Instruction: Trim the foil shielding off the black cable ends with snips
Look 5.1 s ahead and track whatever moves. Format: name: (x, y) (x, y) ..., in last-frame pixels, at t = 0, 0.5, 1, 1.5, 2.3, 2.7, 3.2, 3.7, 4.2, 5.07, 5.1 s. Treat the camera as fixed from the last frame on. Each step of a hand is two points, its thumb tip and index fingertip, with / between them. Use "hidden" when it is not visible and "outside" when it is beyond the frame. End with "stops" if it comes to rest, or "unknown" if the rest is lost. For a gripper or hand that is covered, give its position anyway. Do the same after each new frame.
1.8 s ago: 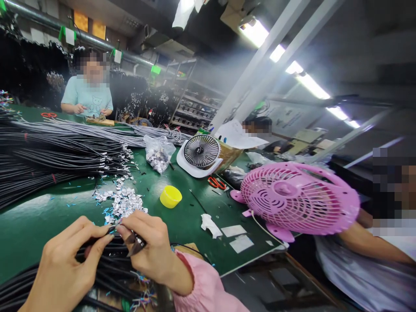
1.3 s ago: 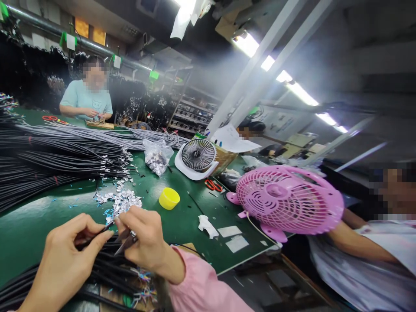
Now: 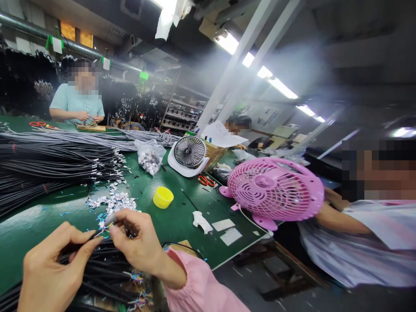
dark metal snips: (130, 229) (129, 212) (139, 232) (138, 232) (139, 225) (138, 225) (136, 216) (137, 224) (137, 215) (142, 218) (142, 218)
left hand: (99, 237)/(91, 249) (104, 236)/(103, 243) (103, 236)/(98, 245) (102, 237)/(96, 253) (96, 238)/(92, 248) (94, 240)/(92, 249) (101, 238)/(99, 241) (101, 238)/(99, 243) (102, 234)/(100, 246) (105, 232)/(102, 231) (106, 234)/(103, 236)
right hand: (110, 228)/(100, 231) (108, 230)/(107, 231) (114, 231)/(108, 240) (113, 232)/(113, 235) (116, 229)/(124, 240) (114, 232)/(124, 241) (114, 229)/(113, 232) (115, 232)/(124, 240) (109, 233)/(100, 218) (117, 208)/(111, 198) (118, 208)/(111, 200)

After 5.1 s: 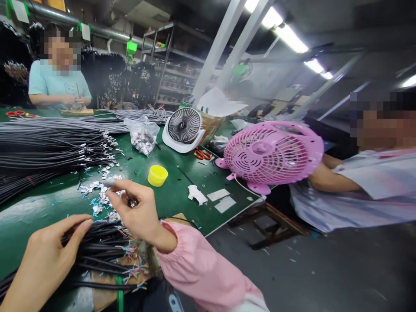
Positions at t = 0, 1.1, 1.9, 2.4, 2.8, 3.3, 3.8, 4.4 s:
dark metal snips: (131, 200) (140, 192) (125, 201) (120, 211) (122, 211) (137, 210) (133, 205) (130, 195)
black cable: hidden hidden (88, 207) (88, 212) (89, 210) (96, 216) (101, 227) (98, 218)
left hand: (94, 221)/(94, 222) (102, 202)/(103, 183) (95, 206)/(98, 208) (94, 208)/(94, 216) (94, 210)/(96, 216) (101, 215)/(101, 223) (107, 216)/(105, 243) (103, 210)/(99, 239)
right hand: (105, 193)/(97, 186) (118, 185)/(111, 176) (102, 208)/(98, 186) (101, 206)/(104, 223) (105, 205)/(105, 219) (109, 207)/(98, 207) (111, 200)/(99, 206) (101, 197)/(109, 205)

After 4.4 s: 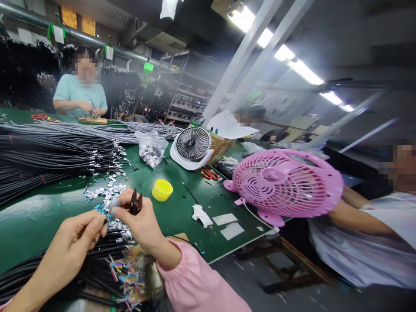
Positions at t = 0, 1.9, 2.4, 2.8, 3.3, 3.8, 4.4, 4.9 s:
dark metal snips: (135, 204) (136, 208) (136, 224) (128, 221) (128, 222) (130, 223) (134, 223) (131, 207)
black cable: (103, 222) (97, 225) (83, 225) (89, 221) (90, 220) (91, 217) (100, 222) (101, 228)
left hand: (109, 214)/(100, 243) (93, 227)/(102, 225) (94, 215)/(97, 218) (86, 219)/(89, 225) (86, 221)/(91, 223) (94, 207)/(87, 239) (103, 214)/(100, 241) (103, 230)/(102, 240)
right hand: (107, 202)/(113, 211) (113, 217)/(111, 219) (110, 218)/(107, 222) (110, 216)/(97, 215) (109, 215)/(96, 216) (110, 213)/(103, 222) (105, 220)/(119, 234) (105, 215)/(113, 235)

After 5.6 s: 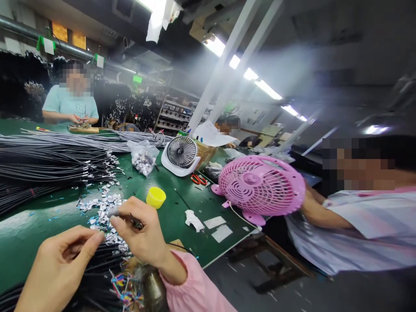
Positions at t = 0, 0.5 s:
dark metal snips: (135, 223) (127, 232)
right hand: (111, 216)/(109, 223) (111, 226)/(108, 233)

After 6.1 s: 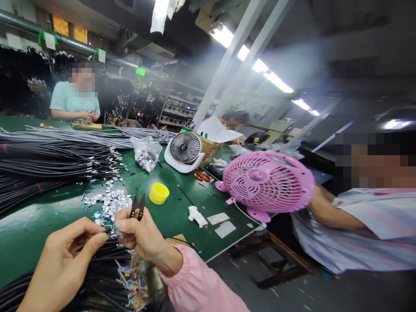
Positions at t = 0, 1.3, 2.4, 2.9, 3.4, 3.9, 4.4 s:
dark metal snips: (137, 209) (137, 226) (139, 218) (138, 221) (137, 232) (137, 220) (134, 221)
black cable: (104, 232) (97, 228) (102, 230) (102, 227) stops
left hand: (109, 230)/(103, 246) (101, 231)/(95, 240) (105, 231)/(104, 237) (112, 225)/(106, 239) (107, 225)/(99, 243) (112, 228)/(103, 236) (109, 227)/(102, 237)
right hand: (110, 220)/(119, 233) (110, 217)/(110, 232) (112, 224)/(109, 230) (114, 224)/(111, 232) (114, 221)/(119, 237) (115, 217)/(120, 229) (113, 224)/(114, 233)

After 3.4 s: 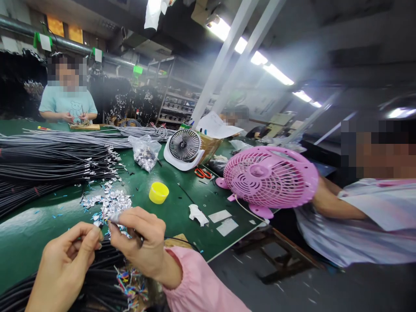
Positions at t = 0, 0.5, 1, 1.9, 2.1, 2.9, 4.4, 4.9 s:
dark metal snips: (135, 235) (135, 223) (132, 224) (139, 221) (130, 228) (129, 231) (136, 230) (140, 215)
black cable: hidden hidden hidden hidden (102, 243) (97, 229) (97, 233) (104, 240)
left hand: (104, 229)/(97, 247) (109, 232)/(100, 240) (106, 231)/(99, 241) (113, 251)/(114, 249) (110, 239)/(113, 246) (99, 233)/(100, 232) (101, 233)/(101, 243) (105, 239)/(104, 244)
right hand: (111, 224)/(117, 241) (112, 221)/(117, 233) (111, 228)/(111, 237) (115, 214)/(113, 222) (105, 233)/(104, 239) (109, 229)/(117, 244) (113, 231)/(111, 239) (115, 217)/(108, 218)

